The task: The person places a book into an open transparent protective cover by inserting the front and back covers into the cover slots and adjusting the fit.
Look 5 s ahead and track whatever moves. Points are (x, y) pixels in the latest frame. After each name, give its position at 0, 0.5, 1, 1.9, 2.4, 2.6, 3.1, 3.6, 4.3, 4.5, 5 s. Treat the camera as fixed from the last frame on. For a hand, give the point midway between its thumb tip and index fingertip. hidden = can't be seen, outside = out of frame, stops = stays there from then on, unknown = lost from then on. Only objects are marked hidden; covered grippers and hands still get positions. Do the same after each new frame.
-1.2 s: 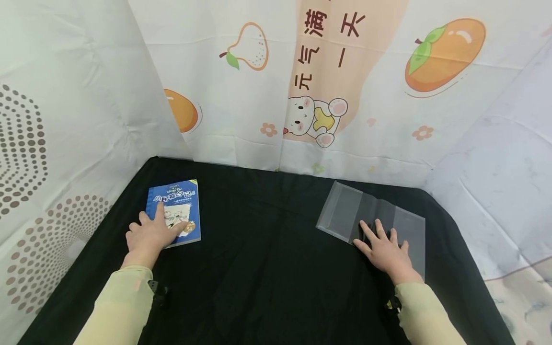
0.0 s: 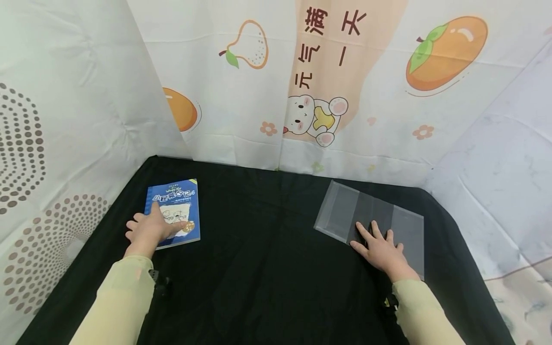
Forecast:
blue paperback book: (173, 213) (173, 214) (174, 213) (174, 213) (174, 212) (174, 211) (175, 207) (176, 203) (180, 198) (183, 196) (188, 195)
transparent plastic book cover: hidden hidden hidden hidden (358, 223) (356, 222) (351, 221) (346, 221) (335, 222) hidden hidden
left hand: (170, 214) (168, 213) (163, 211) (157, 215) (154, 213) (154, 211) (158, 206) (160, 201) (166, 194) (167, 191) (172, 190)

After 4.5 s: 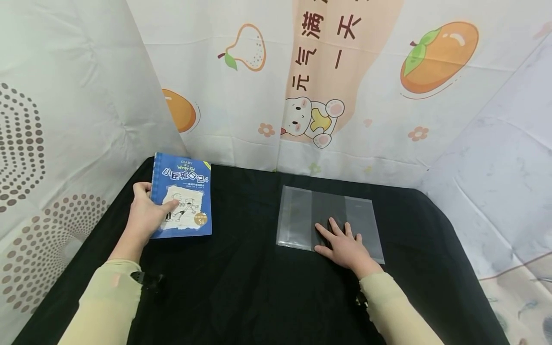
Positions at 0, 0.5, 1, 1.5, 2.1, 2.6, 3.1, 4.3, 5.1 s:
blue paperback book: (181, 196) (187, 195) (190, 195) (196, 194) (205, 193) (215, 192) (220, 192) (241, 195) (259, 203)
transparent plastic book cover: hidden hidden hidden (311, 227) (308, 229) (304, 230) (297, 231) (303, 234) (303, 234)
left hand: (166, 191) (171, 190) (175, 191) (181, 189) (191, 188) (201, 186) (207, 187) (228, 190) (246, 196)

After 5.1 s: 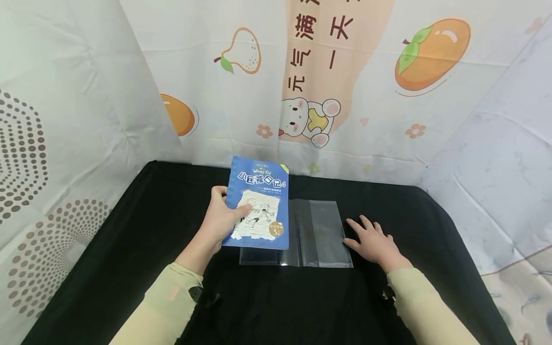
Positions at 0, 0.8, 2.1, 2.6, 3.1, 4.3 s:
blue paperback book: (257, 203) (272, 207) (294, 214) (303, 216) (311, 219) (313, 225)
left hand: (244, 197) (260, 201) (283, 207) (293, 211) (300, 213) (303, 218)

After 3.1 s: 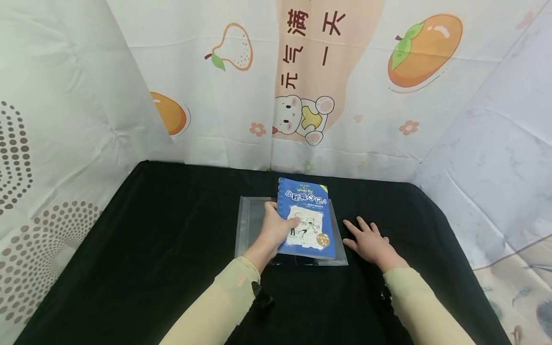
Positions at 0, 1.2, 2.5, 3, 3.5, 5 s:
left hand: (295, 212) (298, 217) (290, 227) (291, 227) (293, 225) (256, 234)

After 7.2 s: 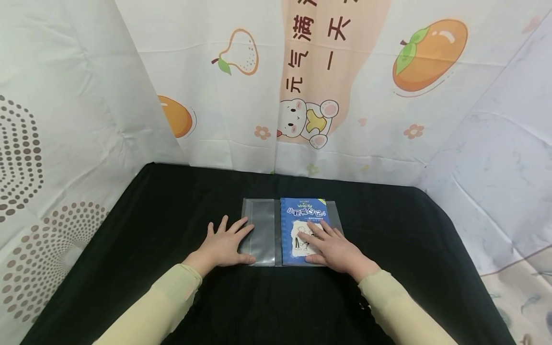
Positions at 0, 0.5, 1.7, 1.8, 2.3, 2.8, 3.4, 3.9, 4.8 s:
blue paperback book: (306, 231) (308, 231) hidden hidden hidden hidden (314, 238) stops

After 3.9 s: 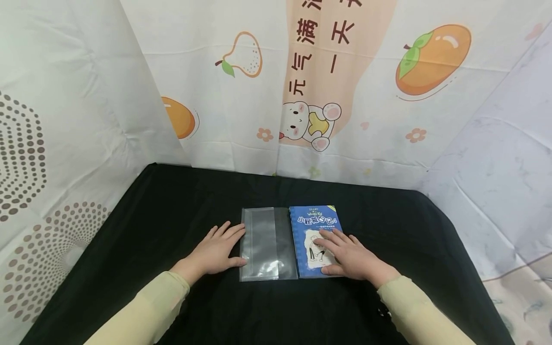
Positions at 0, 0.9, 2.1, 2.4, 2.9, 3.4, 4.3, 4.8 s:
right hand: (324, 256) (331, 240) (333, 234) (334, 231) (329, 229) (319, 224) (311, 221) (310, 222)

